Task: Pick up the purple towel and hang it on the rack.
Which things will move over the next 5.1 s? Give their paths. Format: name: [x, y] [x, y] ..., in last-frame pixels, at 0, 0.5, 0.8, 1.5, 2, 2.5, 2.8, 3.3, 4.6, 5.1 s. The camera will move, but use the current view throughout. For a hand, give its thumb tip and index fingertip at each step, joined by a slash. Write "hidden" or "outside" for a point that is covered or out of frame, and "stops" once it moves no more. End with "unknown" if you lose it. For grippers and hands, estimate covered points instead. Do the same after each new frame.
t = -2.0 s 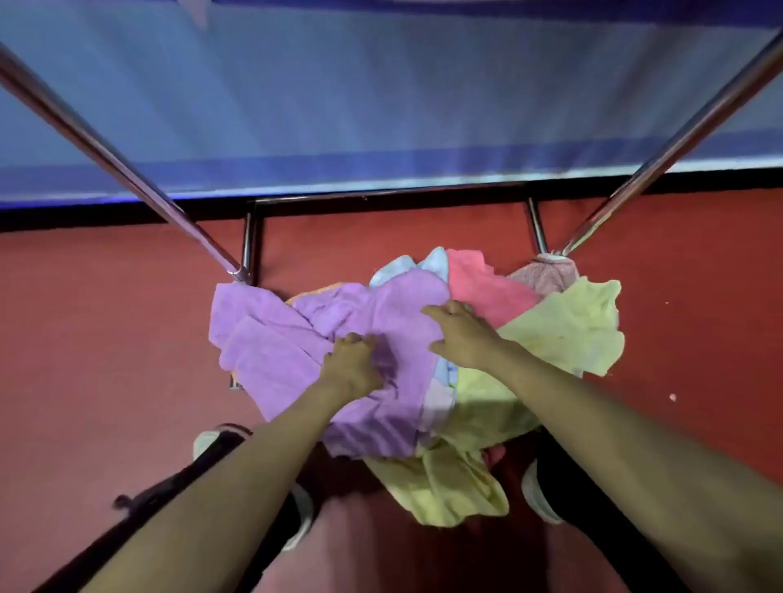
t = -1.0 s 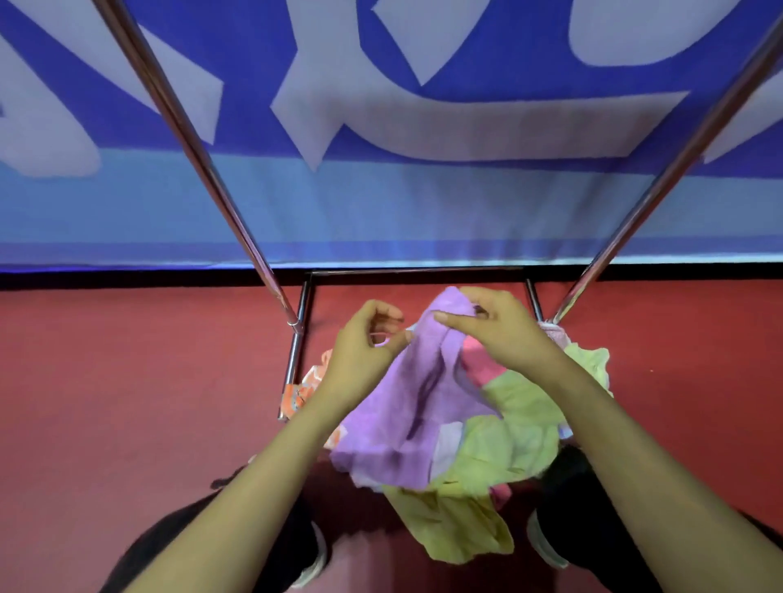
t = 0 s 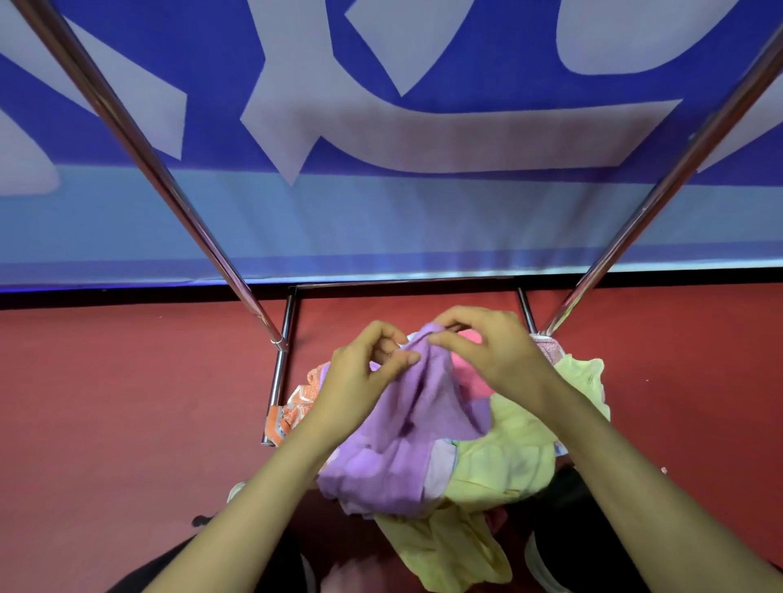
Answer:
purple towel: [422, 394] [436, 402] [434, 384] [439, 395] [439, 366] [439, 379] [451, 359] [438, 390] [442, 389] [421, 369]
left hand: [415, 356]/[408, 353] [420, 358]/[422, 364] [404, 361]/[392, 365] [419, 349]/[392, 334] [393, 327]/[392, 333] [422, 348]/[411, 339] [402, 363]/[388, 374] [398, 330]/[385, 327] [415, 338]/[421, 324] [355, 311]/[358, 298]
right hand: [431, 334]/[428, 335] [421, 367]/[416, 340] [450, 314]/[452, 313] [416, 337]/[419, 335] [478, 287]/[480, 265] [443, 315]/[440, 308] [491, 275]/[494, 266] [442, 334]/[438, 330] [435, 366]/[427, 313] [476, 323]/[475, 319]

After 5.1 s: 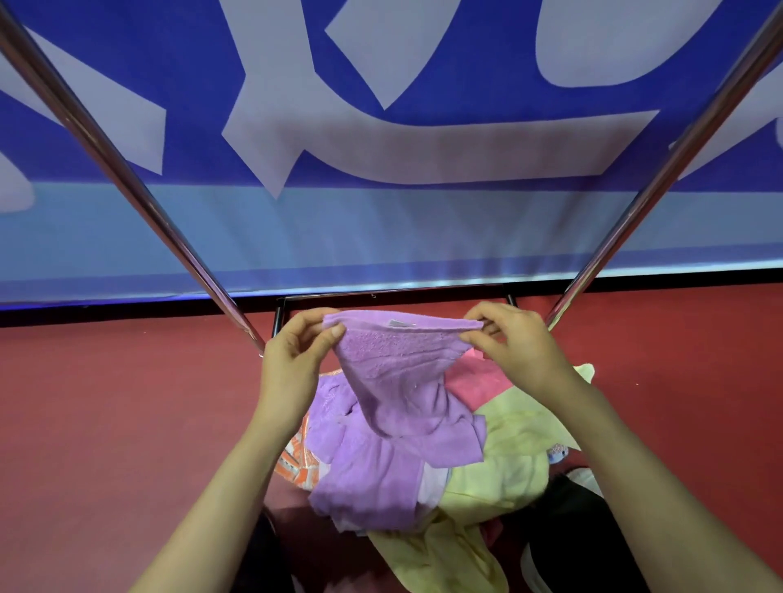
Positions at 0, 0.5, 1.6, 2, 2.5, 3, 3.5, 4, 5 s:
purple towel: [410, 385] [430, 397] hidden hidden hidden hidden hidden hidden hidden
left hand: [341, 328]/[343, 314] [309, 290]/[266, 282] unknown
right hand: [464, 336]/[464, 332] [524, 250]/[542, 257] unknown

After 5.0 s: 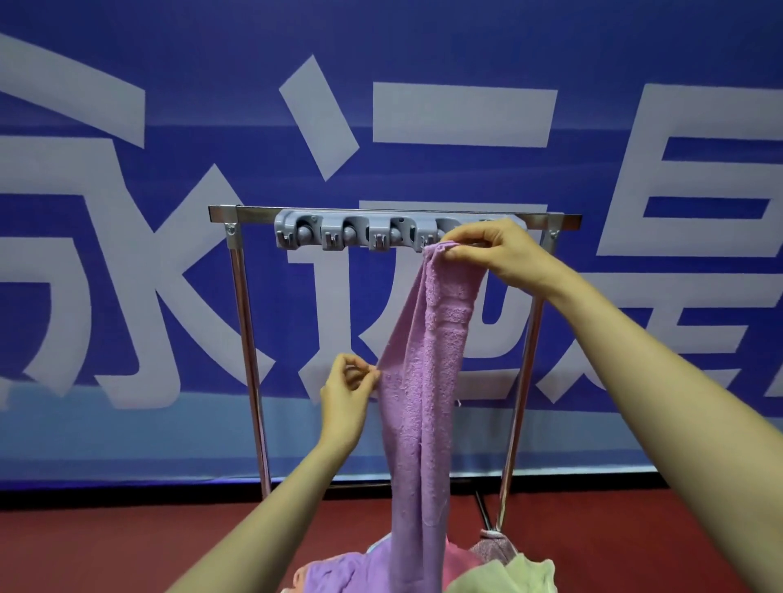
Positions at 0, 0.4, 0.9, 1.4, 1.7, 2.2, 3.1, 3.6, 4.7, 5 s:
purple towel: [422, 422] [428, 420] [429, 409] [422, 441] [403, 439] [387, 410] [396, 415] [398, 419] [373, 411] [347, 402]
left hand: [377, 376]/[369, 375] [413, 400]/[409, 400] [405, 395]/[411, 396] [422, 340]/[420, 335] [405, 358]/[408, 324] [382, 337]/[383, 313] [386, 326]/[375, 306] [391, 334]/[373, 312] [353, 310]/[347, 301] [372, 330]/[366, 315]
right hand: [444, 250]/[434, 248] [436, 249]/[427, 247] [428, 248]/[423, 247] [447, 343]/[447, 335] [441, 346]/[433, 374] [407, 343]/[417, 341] [418, 334]/[426, 307] [414, 318]/[427, 302] [379, 325]/[386, 299] [381, 307]/[387, 315]

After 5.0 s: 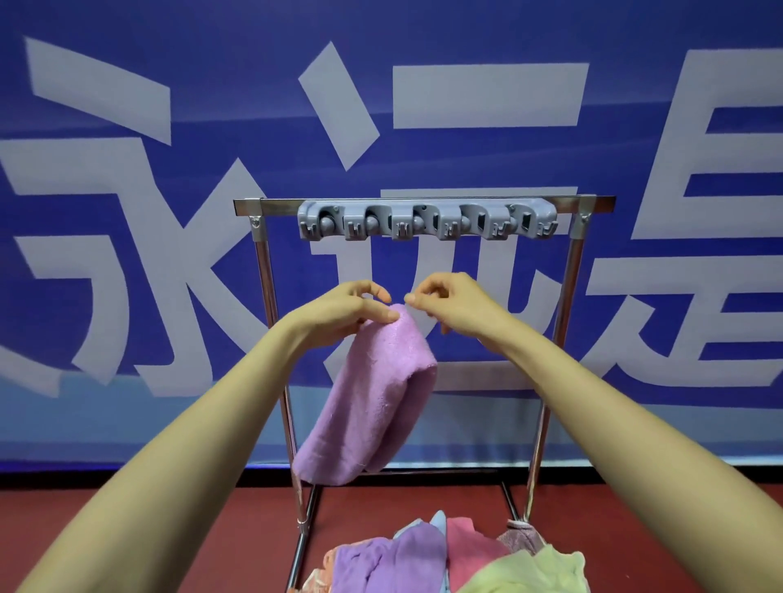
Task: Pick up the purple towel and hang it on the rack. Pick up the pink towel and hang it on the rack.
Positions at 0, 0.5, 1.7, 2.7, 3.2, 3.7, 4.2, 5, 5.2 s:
purple towel: [373, 391] [388, 395] [319, 299] [330, 324] [317, 323] [322, 378] stops
purple towel: [391, 562] [391, 562] [391, 562] [391, 562] [391, 562] [391, 562] [391, 562] [391, 562] [400, 523]
left hand: [397, 320]/[391, 304] [384, 298]/[378, 295] [289, 205]/[298, 206] [306, 239]/[308, 243] [292, 238]/[304, 239] [334, 336]/[329, 314] [393, 513]/[396, 474] outside/[415, 582] [415, 584]/[412, 571]
right hand: [406, 296]/[412, 304] [387, 283]/[384, 282] [314, 212]/[312, 209] [322, 221]/[318, 224] [319, 228]/[318, 226] [389, 338]/[383, 313] [448, 497]/[437, 465] [438, 566]/[442, 566] [436, 551]/[439, 547]

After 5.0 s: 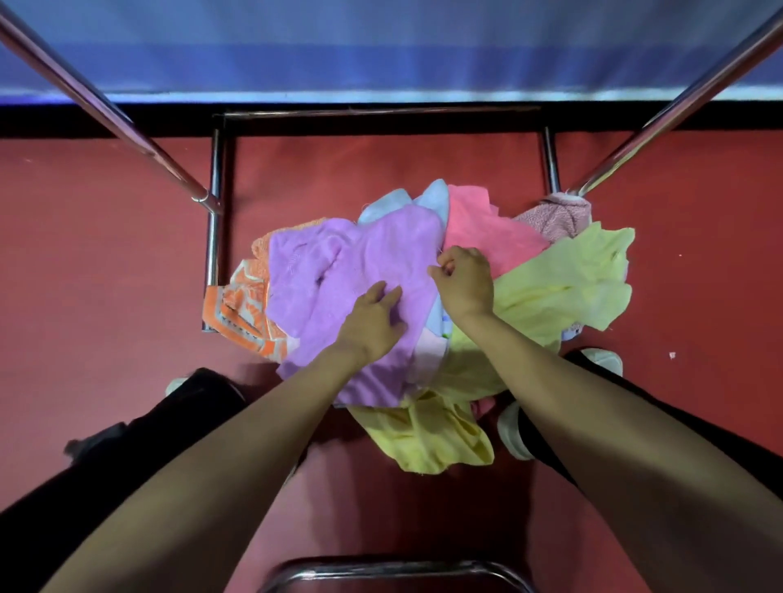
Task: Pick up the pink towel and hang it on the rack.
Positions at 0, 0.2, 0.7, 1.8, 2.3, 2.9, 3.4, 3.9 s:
purple towel: [361, 293] [357, 290] [366, 356] [394, 338] [404, 329] [376, 336] [356, 294] [373, 302]
left hand: [401, 322]/[393, 284] [394, 300]/[390, 278] [443, 291]/[414, 273] [397, 236]/[406, 252] [418, 280]/[410, 223] [430, 244]/[422, 220] [287, 89]/[311, 53] [393, 262]/[395, 179]
right hand: [432, 269]/[437, 266] [434, 257]/[440, 255] [497, 214]/[461, 209] [414, 253]/[420, 247] [424, 242]/[414, 242] [416, 233]/[419, 219] [409, 259]/[423, 236] [414, 220]/[411, 217]

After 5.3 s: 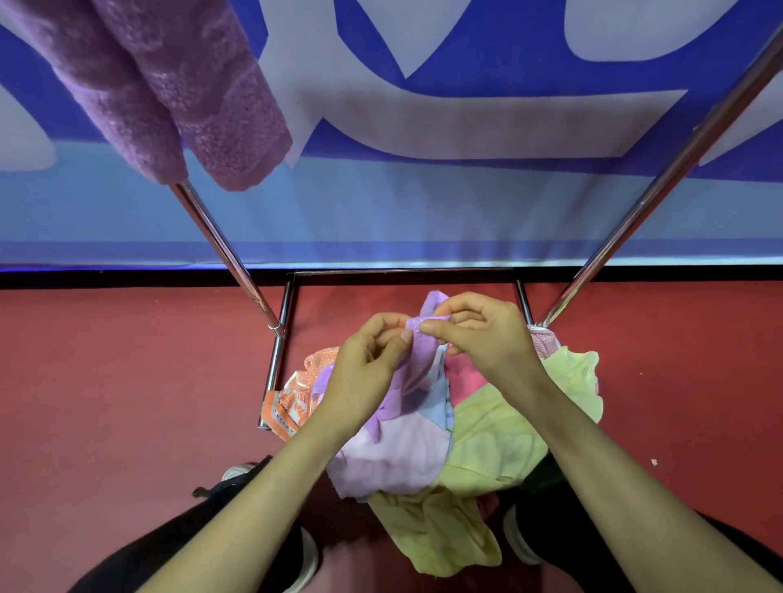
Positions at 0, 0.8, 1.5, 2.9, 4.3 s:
purple towel: [406, 364] [380, 350] [380, 357] hidden hidden
left hand: [412, 333]/[418, 326] [351, 303]/[353, 287] [141, 55]/outside unknown
right hand: [421, 326]/[434, 319] [453, 329]/[454, 326] [630, 16]/[659, 24] unknown

